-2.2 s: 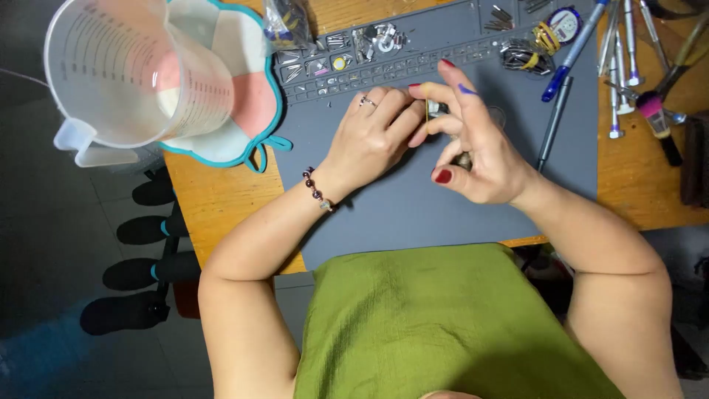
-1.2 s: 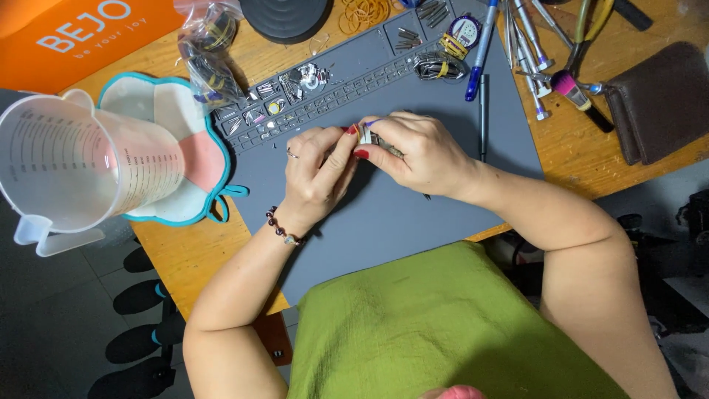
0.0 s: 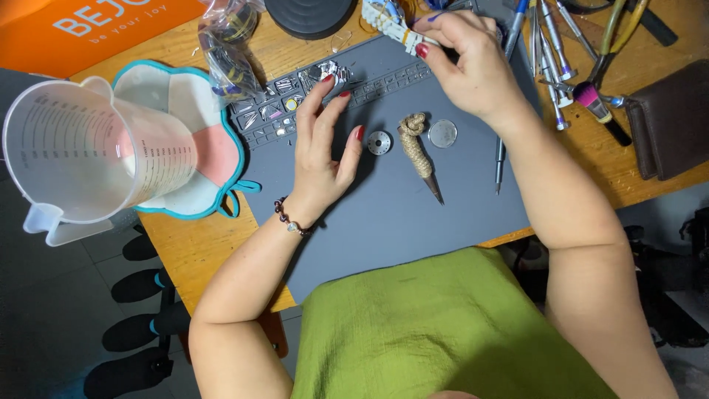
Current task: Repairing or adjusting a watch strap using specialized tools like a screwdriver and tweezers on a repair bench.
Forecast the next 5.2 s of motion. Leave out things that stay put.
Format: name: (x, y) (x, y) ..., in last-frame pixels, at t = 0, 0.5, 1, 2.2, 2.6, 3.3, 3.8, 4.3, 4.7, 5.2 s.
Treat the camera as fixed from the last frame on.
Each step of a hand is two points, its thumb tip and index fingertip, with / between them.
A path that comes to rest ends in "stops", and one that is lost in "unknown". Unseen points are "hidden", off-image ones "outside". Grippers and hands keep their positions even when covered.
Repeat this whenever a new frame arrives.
white-strap watch bundle: (393, 27) (408, 28) stops
metal link watch: (463, 69) (463, 69) (456, 67) (351, 118) (342, 119) (350, 114) (348, 114) (354, 117) stops
yellow rubber band: (469, 73) (469, 73) hidden (349, 123) (346, 116) (349, 118) (351, 111) (360, 115) stops
left hand: (356, 127)/(346, 97) (351, 127)/(350, 105) (350, 130)/(355, 114) (335, 116)/(352, 98) (324, 112)/(353, 116) (334, 115)/(350, 99) (340, 128)/(352, 93) (349, 133)/(360, 102) stops

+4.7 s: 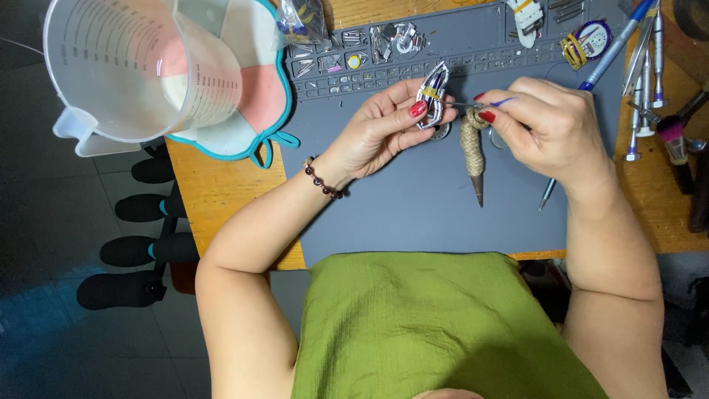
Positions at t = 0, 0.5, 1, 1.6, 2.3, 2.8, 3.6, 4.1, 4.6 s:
metal link watch: (432, 95) (432, 96) (433, 98) (433, 98) (426, 97) (446, 113) (432, 102) (431, 109) (432, 113)
yellow rubber band: (431, 94) (431, 96) (432, 98) (432, 98) (433, 97) (450, 124) (431, 101) (431, 109) (432, 111)
thin metal screwdriver: (471, 105) (468, 106) (470, 108) (471, 107) (499, 92) (517, 83) (476, 108) (472, 113) (481, 115)
left hand: (420, 112)/(438, 88) (423, 114)/(440, 85) (424, 116)/(441, 88) (424, 116)/(439, 85) (421, 120)/(424, 88) (437, 145)/(448, 97) (416, 114)/(439, 81) (421, 126)/(438, 78) (422, 123)/(441, 86)
right hand: (485, 105)/(484, 106) (483, 107)/(479, 104) (484, 108)/(485, 106) (485, 108)/(484, 108) (507, 90)/(519, 92) (530, 79)/(542, 87) (487, 110)/(491, 109) (488, 111)/(488, 113) (496, 111)/(494, 114)

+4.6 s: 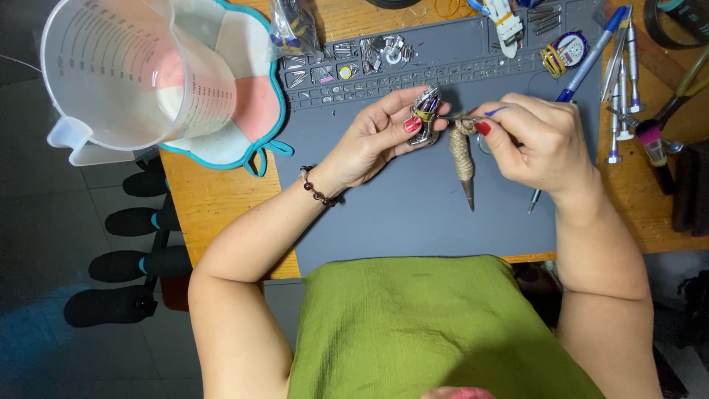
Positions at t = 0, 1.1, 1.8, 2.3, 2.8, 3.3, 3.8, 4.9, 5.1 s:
metal link watch: (424, 116) (434, 123) (436, 137) (434, 129) (411, 87) (423, 110) (417, 96) (431, 117) (431, 121)
yellow rubber band: (424, 114) (448, 113) (433, 135) (433, 129) (412, 96) (421, 120) (414, 103) (429, 118) (444, 135)
thin metal screwdriver: (471, 117) (493, 93) (471, 116) (476, 113) (476, 88) (476, 117) (472, 117) (656, 59) (656, 59)
left hand: (415, 126)/(432, 91) (426, 146)/(433, 95) (436, 155)/(440, 120) (430, 143)/(436, 112) (399, 103)/(410, 76) (409, 127)/(424, 94) (405, 113)/(416, 86) (412, 120)/(430, 97) (420, 139)/(433, 110)
right hand: (485, 113)/(483, 116) (505, 90)/(513, 103) (480, 115)/(488, 113) (485, 116)/(490, 114) (495, 94)/(497, 100) (496, 121)/(496, 128) (478, 123)/(474, 134) (448, 130)/(451, 131) (494, 157)/(490, 158)

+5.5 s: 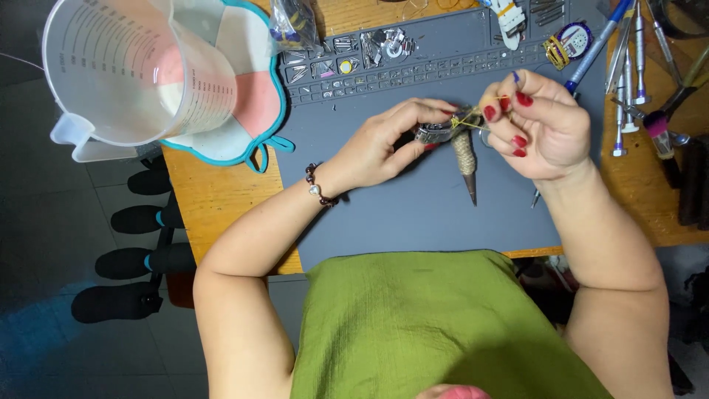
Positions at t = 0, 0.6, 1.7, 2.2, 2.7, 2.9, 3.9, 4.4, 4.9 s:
metal link watch: (441, 127) (420, 85) (423, 98) (443, 126) (396, 87) (401, 83) (419, 92) (409, 87) (417, 85)
yellow rubber band: (469, 122) (446, 109) (453, 109) hidden hidden hidden hidden hidden hidden
twine-wrapped metal punch: (465, 156) (465, 156) (465, 156) (465, 156) (465, 156) (465, 156) (465, 156) (465, 156) (469, 142)
left hand: (430, 141)/(447, 119) (414, 110)/(415, 88) (411, 121)/(419, 80) (420, 134)/(439, 107) (380, 82)/(392, 76) (386, 93)/(387, 75) (394, 100)/(409, 76) (387, 91)/(398, 91) (418, 129)/(402, 85)
right hand: (512, 104)/(505, 107) (490, 126)/(492, 144) (490, 101)/(481, 101) (509, 89)/(493, 91) (638, 45)/(623, 28) (620, 32)/(605, 36) unknown

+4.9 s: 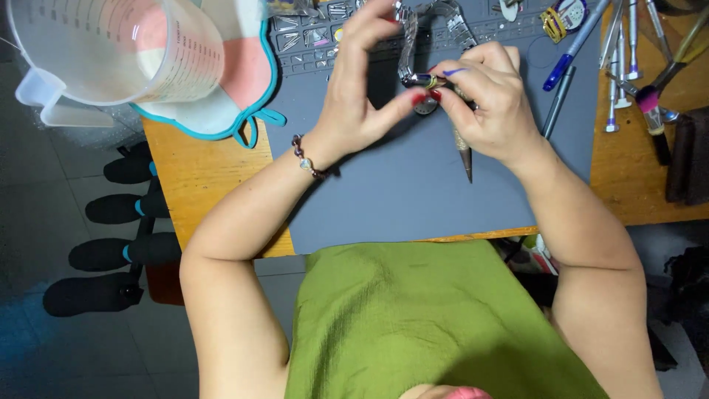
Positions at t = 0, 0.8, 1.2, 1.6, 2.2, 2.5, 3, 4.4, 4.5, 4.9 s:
metal link watch: (419, 53) (411, 18) stops
twine-wrapped metal punch: (468, 112) (478, 88) (485, 72) (484, 75) (450, 88) (464, 81) (489, 63) (448, 82) (450, 82) (446, 87)
blue plastic strap holder block: hidden hidden hidden hidden hidden hidden hidden hidden outside (494, 83)
left hand: (424, 92)/(408, 43) (417, 90)/(415, 83) (427, 88)/(422, 81) (426, 86)/(423, 80) (442, 106)/(438, 88) (431, 102)/(422, 96) (432, 86)/(432, 78) (425, 94)/(423, 90) stops
right hand: (437, 88)/(436, 73) (477, 82)/(482, 45) (496, 71)/(526, 35) (491, 82)/(526, 41) (441, 106)/(463, 63) (466, 92)/(485, 55) (498, 70)/(533, 30) unknown

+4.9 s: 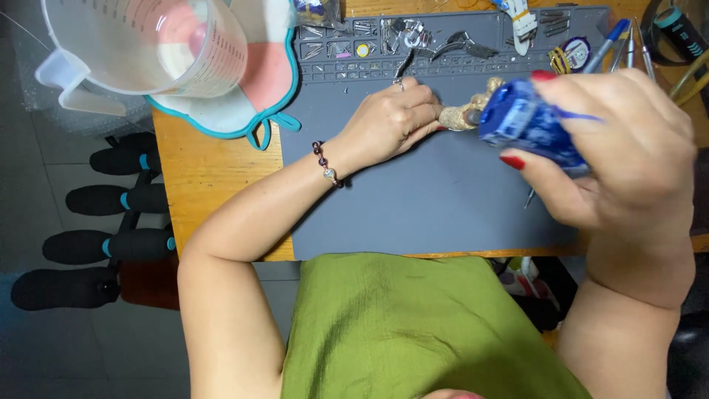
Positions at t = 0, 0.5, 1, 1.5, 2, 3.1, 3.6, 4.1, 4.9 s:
twine-wrapped metal punch: (461, 116) (459, 120) (462, 117) (461, 116) (470, 115) (453, 115) (461, 112) (470, 108) (510, 136)
blue plastic strap holder block: (530, 124) (521, 119) (529, 111) (536, 105) (567, 102) (644, 99) (585, 112) (601, 111) (557, 98)
left hand: (442, 123)/(438, 115) (444, 122)/(442, 113) (442, 119)/(443, 110) (446, 116)/(448, 106) (449, 115)/(448, 108) (455, 118)/(454, 113) (452, 118)/(455, 109) (454, 125)/(448, 121) (473, 123)/(471, 121)
right hand: (501, 155)/(542, 80) (489, 137)/(528, 83) (510, 144)/(547, 89) (511, 126)/(551, 80) (546, 139)/(596, 68) (590, 133)/(654, 60) (550, 145)/(596, 79) (559, 138)/(577, 84) (543, 131)/(566, 91)

